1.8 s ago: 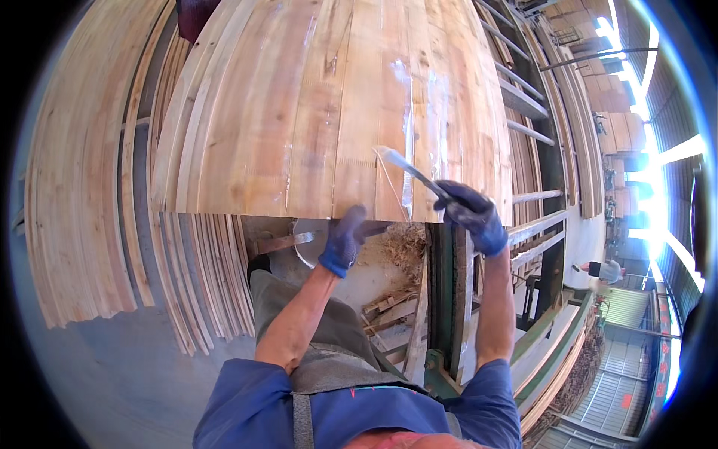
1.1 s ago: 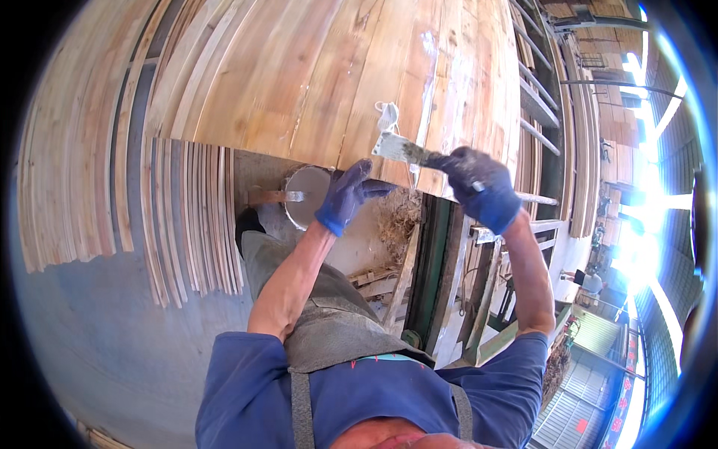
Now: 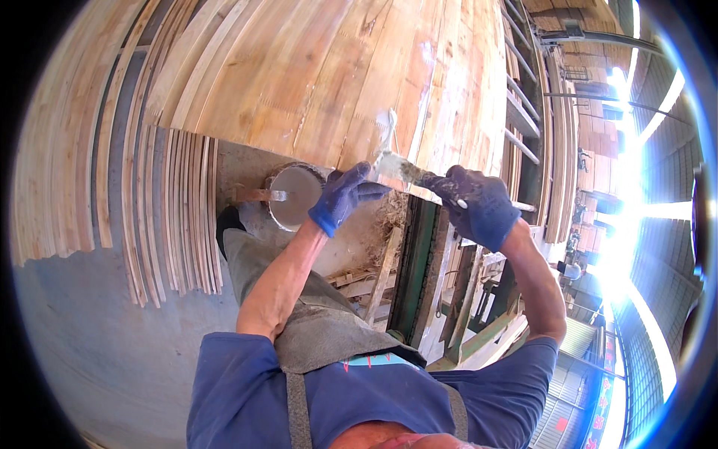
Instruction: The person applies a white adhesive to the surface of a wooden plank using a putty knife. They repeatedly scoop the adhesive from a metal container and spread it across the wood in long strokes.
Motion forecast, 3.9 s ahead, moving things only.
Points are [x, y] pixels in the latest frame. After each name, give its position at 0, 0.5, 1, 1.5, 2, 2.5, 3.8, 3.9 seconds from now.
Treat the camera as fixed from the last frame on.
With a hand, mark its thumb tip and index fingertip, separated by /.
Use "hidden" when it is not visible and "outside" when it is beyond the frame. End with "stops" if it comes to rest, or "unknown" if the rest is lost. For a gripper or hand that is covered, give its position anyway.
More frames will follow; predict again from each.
metal putty knife with dark handle: [417, 176] [441, 149] [456, 172] [434, 137] [416, 159] [435, 115] [462, 30] [464, 29]
left hand: [363, 167]/[379, 167] [361, 162]/[377, 166] [343, 150]/[348, 164] [324, 151]/[349, 175] [331, 158]/[350, 174] [329, 159]/[351, 178] [329, 167]/[352, 185] [333, 169]/[356, 188]
right hand: [449, 189]/[444, 183] [476, 171]/[461, 156] [475, 193]/[468, 175] [455, 136]/[455, 146] [432, 158]/[435, 171] [448, 117]/[452, 132] [448, 53]/[447, 53] [458, 48]/[457, 48]

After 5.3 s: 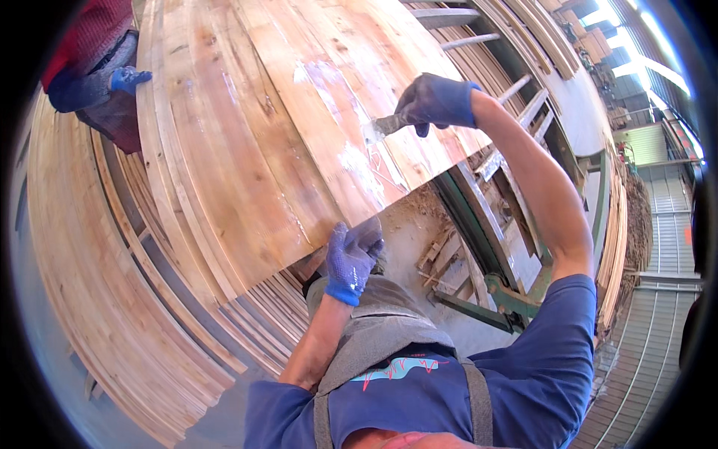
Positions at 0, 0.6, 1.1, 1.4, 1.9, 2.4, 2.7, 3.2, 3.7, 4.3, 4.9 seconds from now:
metal putty knife with dark handle: [396, 121] [343, 109] [301, 57] [373, 110] [388, 179] [409, 139] [351, 116] [313, 64] [311, 65] [390, 175] [383, 177]
right hand: [406, 124]/[411, 128] [345, 93]/[359, 96] [316, 58]/[320, 57] [389, 103]/[384, 100] [411, 189]/[412, 183] [422, 136]/[420, 136] [359, 110]/[374, 113] [328, 52]/[336, 56] [338, 74]/[339, 71] [419, 186]/[416, 179] [407, 185]/[402, 179]

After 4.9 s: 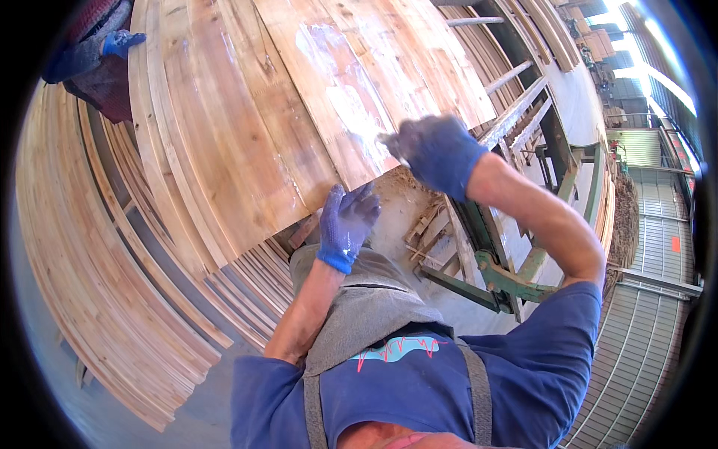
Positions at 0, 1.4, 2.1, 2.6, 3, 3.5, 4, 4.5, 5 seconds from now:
metal putty knife with dark handle: [388, 140] [395, 108] outside outside outside outside outside outside outside
left hand: [334, 188]/[363, 184] [316, 190]/[329, 180] [330, 192]/[346, 178] [344, 207]/[352, 202] [349, 205]/[355, 205] [349, 204]/[355, 202] [350, 202]/[356, 201] [353, 204]/[358, 204] [352, 199]/[357, 198]
right hand: [412, 150]/[407, 144] [433, 105]/[417, 100] outside outside outside outside outside outside outside

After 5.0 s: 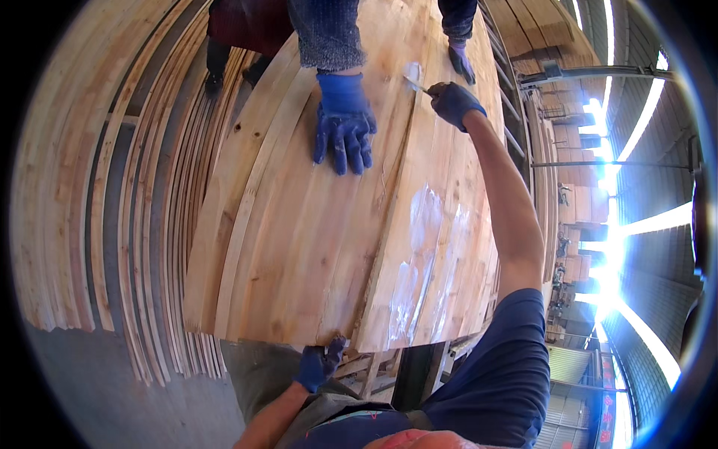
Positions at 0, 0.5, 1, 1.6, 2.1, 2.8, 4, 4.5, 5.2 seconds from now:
metal putty knife with dark handle: [424, 90] [414, 176] [430, 88] [407, 241] [433, 298] [449, 345] [423, 98] [406, 184] [429, 339]
left hand: [339, 341]/[341, 340] [342, 336]/[344, 333] [340, 336]/[341, 332] [332, 335]/[335, 330] [320, 320]/[322, 316] [322, 314]/[326, 314] [338, 343]/[341, 340] [342, 346]/[346, 342] [323, 326]/[338, 322]
right hand: [436, 98]/[430, 94] [437, 190]/[427, 180] [442, 97]/[438, 91] [426, 255]/[417, 244] [441, 314]/[438, 303] [461, 358]/[456, 344] [430, 107]/[431, 109] [421, 201]/[420, 196] [445, 357]/[438, 342]

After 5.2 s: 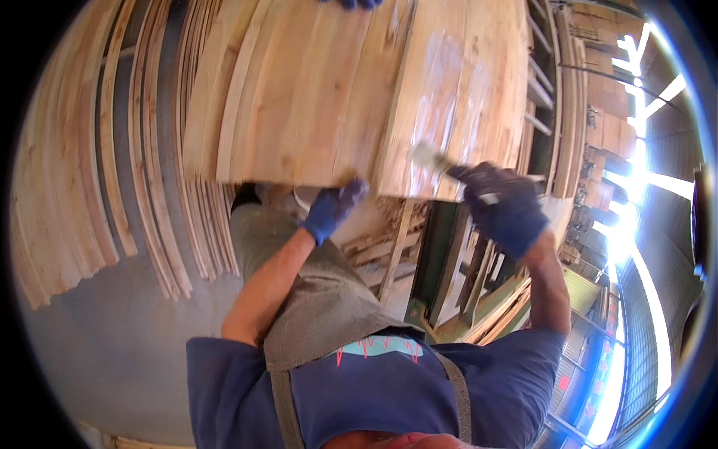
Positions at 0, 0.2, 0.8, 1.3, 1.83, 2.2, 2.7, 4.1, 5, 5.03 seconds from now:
metal putty knife with dark handle: [451, 169] [436, 238] [322, 197] [332, 199] [345, 201] [341, 210] [444, 234] [432, 67] [454, 45] [449, 38]
left hand: [337, 182]/[353, 177] [340, 175]/[348, 168] [315, 223]/[309, 200] [279, 258]/[275, 250] [268, 266]/[268, 262] [260, 260]/[258, 255] [323, 186]/[335, 185] [387, 81]/[370, 78] [310, 185]/[312, 181] [309, 180]/[313, 177]
right hand: [471, 193]/[461, 174] [451, 255]/[447, 239] [326, 204]/[328, 203] [302, 184]/[305, 179] [357, 206]/[351, 203] [356, 222]/[346, 216] [459, 258]/[442, 234] [458, 87]/[446, 71] [476, 66]/[463, 54] [473, 46]/[461, 37]

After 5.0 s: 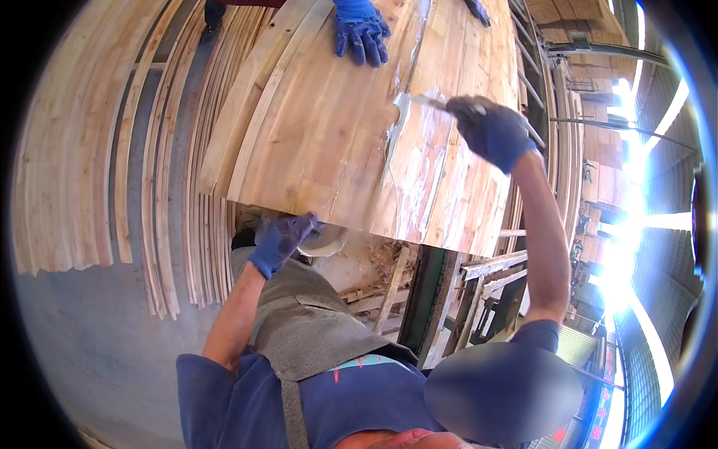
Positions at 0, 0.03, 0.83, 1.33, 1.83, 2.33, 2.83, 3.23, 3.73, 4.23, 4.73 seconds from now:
metal putty knife with dark handle: [440, 106] [437, 99] [418, 117] [382, 226] [396, 161] [415, 123] [427, 52] [433, 38] [431, 32] [431, 70] [422, 128]
left hand: [309, 224]/[311, 220] [309, 219]/[313, 218] [312, 215]/[321, 220] [313, 210]/[321, 209] [315, 210]/[322, 213] [314, 209]/[322, 215] [312, 219]/[318, 228] [315, 223]/[323, 229] [313, 234]/[315, 235] [307, 229]/[312, 224] [311, 219]/[317, 221]
right hand: [457, 123]/[447, 113] [456, 106]/[447, 99] [446, 120]/[433, 115] [416, 244]/[415, 234] [423, 174]/[423, 168] [444, 124]/[429, 121] [442, 53]/[436, 52] [445, 44]/[444, 43] [442, 35]/[446, 37] [454, 76]/[441, 71] [440, 138]/[437, 136]

